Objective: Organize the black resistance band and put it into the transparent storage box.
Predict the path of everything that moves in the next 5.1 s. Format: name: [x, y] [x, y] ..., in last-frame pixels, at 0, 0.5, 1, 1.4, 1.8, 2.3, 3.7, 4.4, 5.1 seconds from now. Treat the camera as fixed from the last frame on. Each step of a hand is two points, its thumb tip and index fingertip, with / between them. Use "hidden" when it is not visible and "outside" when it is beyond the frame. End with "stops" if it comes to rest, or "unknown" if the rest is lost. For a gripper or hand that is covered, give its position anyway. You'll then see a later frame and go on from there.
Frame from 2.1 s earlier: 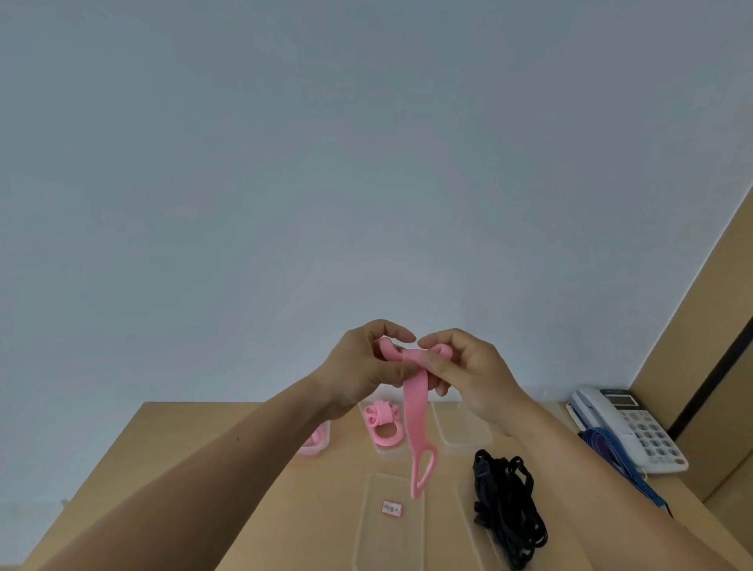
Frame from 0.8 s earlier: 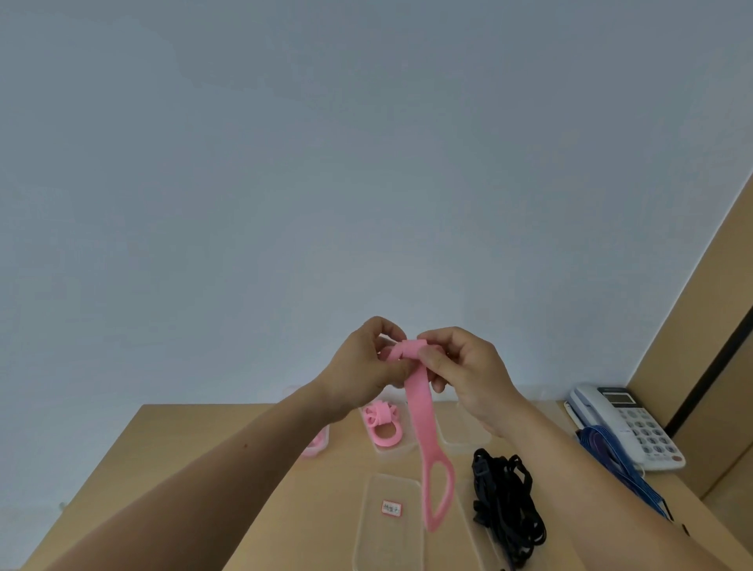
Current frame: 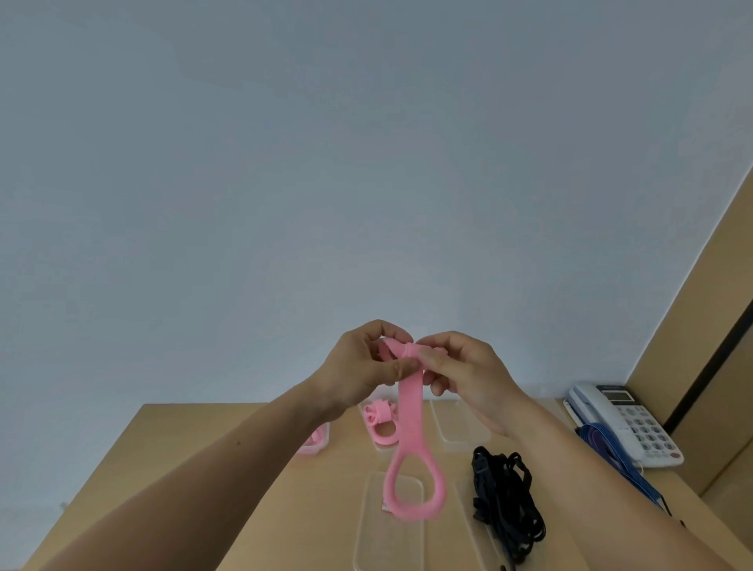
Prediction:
pink resistance band with loop handles: [411, 406] [420, 385] [416, 380] [404, 394] [411, 397] [410, 387] [410, 375] [413, 371] [414, 365]
left hand: [416, 366]/[408, 348] [417, 380]/[414, 357] [416, 363]/[410, 365] [403, 372]/[400, 354] [409, 375]/[398, 363] [409, 371]/[403, 352] [402, 390]/[404, 352] [410, 366]/[414, 364] [406, 382]/[415, 346]
right hand: [417, 352]/[414, 351] [416, 365]/[420, 359] [413, 382]/[417, 351] [410, 352]/[410, 358] [411, 357]/[412, 351] [414, 368]/[413, 343] [410, 371]/[413, 359] [413, 385]/[420, 355] [418, 364]/[415, 354]

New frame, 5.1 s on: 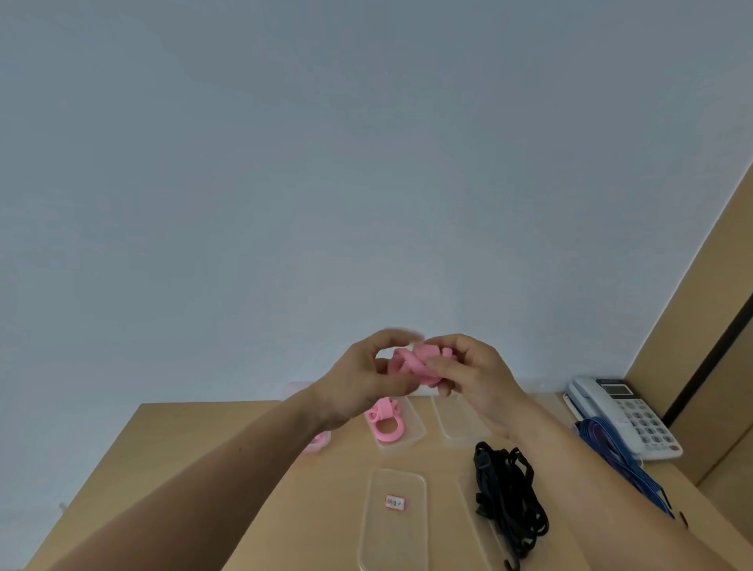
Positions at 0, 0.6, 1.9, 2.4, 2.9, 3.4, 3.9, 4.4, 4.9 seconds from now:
pink resistance band with loop handles: [420, 364] [418, 355] [386, 363] [389, 398] [398, 416] [389, 440] [396, 438] [392, 436] [393, 432]
left hand: [413, 381]/[421, 345] [399, 353]/[386, 358] [376, 346]/[387, 366] [382, 381]/[378, 404] [371, 393]/[377, 407] [376, 440]/[361, 422] [388, 438]/[383, 440] [387, 436]/[384, 440] [383, 433]/[384, 416]
right hand: [423, 362]/[420, 352] [422, 346]/[421, 343] [408, 356]/[407, 352] [388, 418]/[396, 384] [410, 419]/[410, 401] [401, 433]/[399, 426] [396, 432]/[387, 421] [405, 433]/[395, 421] [401, 424]/[394, 413]

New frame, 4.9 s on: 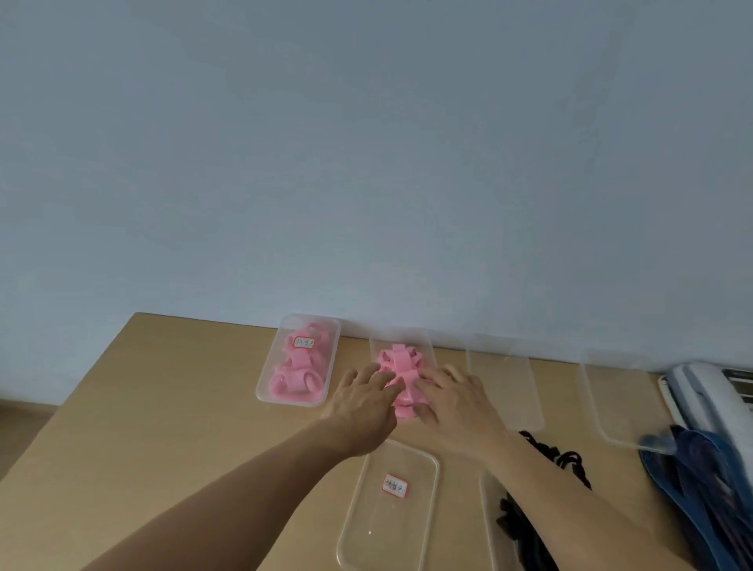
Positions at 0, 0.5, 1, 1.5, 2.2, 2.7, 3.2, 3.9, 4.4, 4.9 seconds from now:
transparent box lid with label: [391, 505] [391, 505] [390, 506] [387, 502] [403, 372] [404, 380] stops
left hand: [391, 404]/[399, 378] [358, 465]/[375, 431] [346, 508]/[358, 479] [346, 486]/[346, 457] [372, 365]/[370, 375] [368, 366]/[368, 373] [418, 380]/[402, 343] [426, 390]/[410, 342] [414, 373]/[405, 339] [418, 382]/[396, 342]
right hand: [416, 399]/[411, 378] [404, 470]/[410, 446] [378, 519]/[433, 511] [400, 496]/[404, 508] [421, 354]/[429, 354] [426, 359]/[435, 364] [420, 361]/[433, 371] [428, 341]/[427, 346] [426, 382]/[425, 401] [426, 409]/[426, 427]

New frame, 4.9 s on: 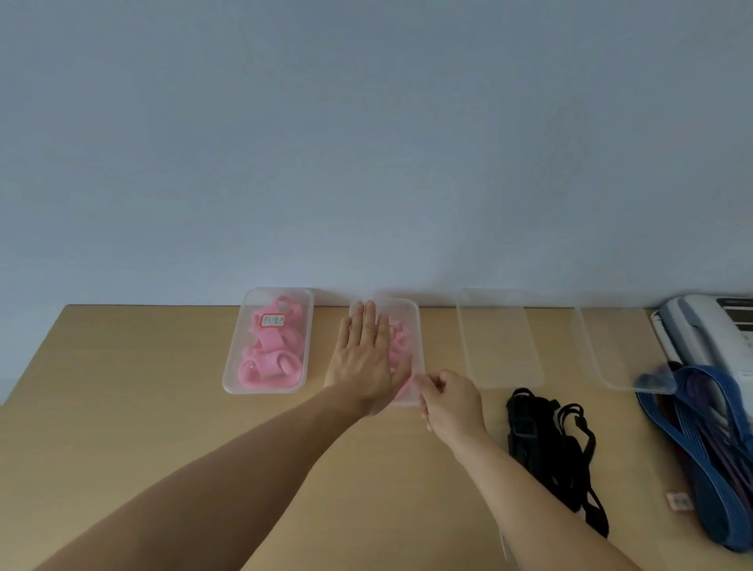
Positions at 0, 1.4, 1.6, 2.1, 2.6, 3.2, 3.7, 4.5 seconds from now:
transparent box lid with label: [393, 350] [406, 367] stops
black resistance band with hooks: [557, 453] [557, 453] [557, 453] [525, 433] [577, 421] [720, 338] [743, 313] outside
left hand: [407, 351]/[379, 308] [442, 392]/[457, 372] [474, 429]/[490, 405] [508, 459]/[507, 433] [661, 477]/[644, 405] outside outside outside
right hand: [418, 377]/[420, 396] [514, 395]/[513, 378] [583, 448]/[580, 434] [545, 486]/[567, 494] [722, 446]/outside outside outside outside

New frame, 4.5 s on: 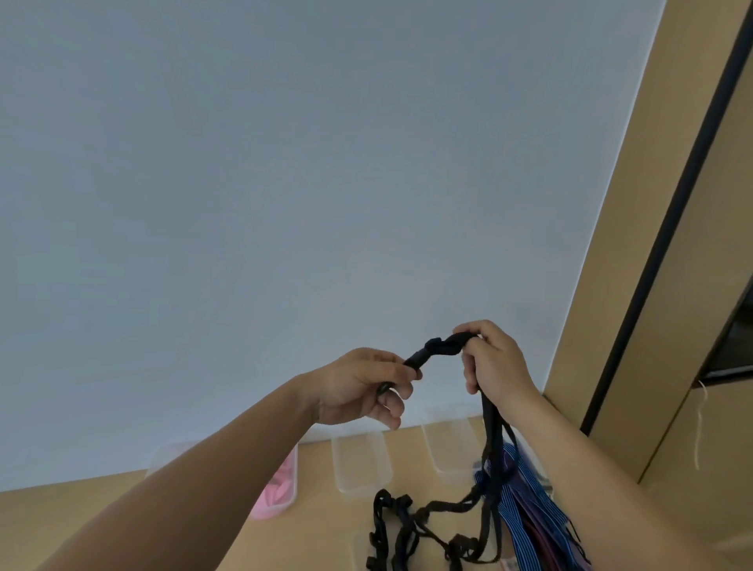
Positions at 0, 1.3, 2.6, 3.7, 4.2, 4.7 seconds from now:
black resistance band with hooks: [486, 394] [450, 403] [424, 417] [404, 424] [405, 430] [418, 434]
left hand: [416, 381]/[422, 381] [420, 361]/[417, 371] [393, 362]/[387, 379] [383, 376]/[385, 370] [378, 380]/[376, 360] [377, 370]/[374, 364]
right hand: [470, 348]/[451, 336] [447, 345]/[423, 373] [412, 351]/[397, 383] [397, 358]/[384, 380] [415, 344]/[387, 362] [402, 351]/[391, 379]

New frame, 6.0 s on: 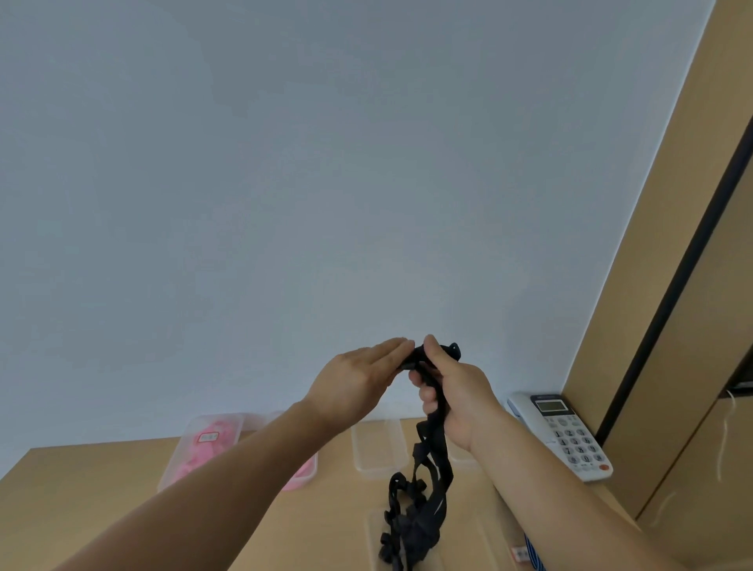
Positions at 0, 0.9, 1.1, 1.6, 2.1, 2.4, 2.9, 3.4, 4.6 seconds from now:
black resistance band with hooks: [438, 412] [441, 411] [432, 411] [427, 402] [440, 409] [444, 394] [440, 401] [440, 404] [416, 348]
left hand: [385, 362]/[412, 340] [397, 365]/[397, 345] [377, 370]/[398, 355] [403, 352]/[406, 362] [392, 365]/[396, 357] [404, 369]/[401, 344] [405, 372]/[410, 371] [384, 371]/[414, 339] [391, 321]/[406, 341]
right hand: [421, 339]/[407, 364] [419, 340]/[406, 373] [418, 342]/[400, 380] [418, 344]/[402, 358] [423, 334]/[397, 365] [434, 333]/[418, 352] [430, 333]/[410, 365] [427, 339]/[407, 366] [411, 355]/[416, 375]

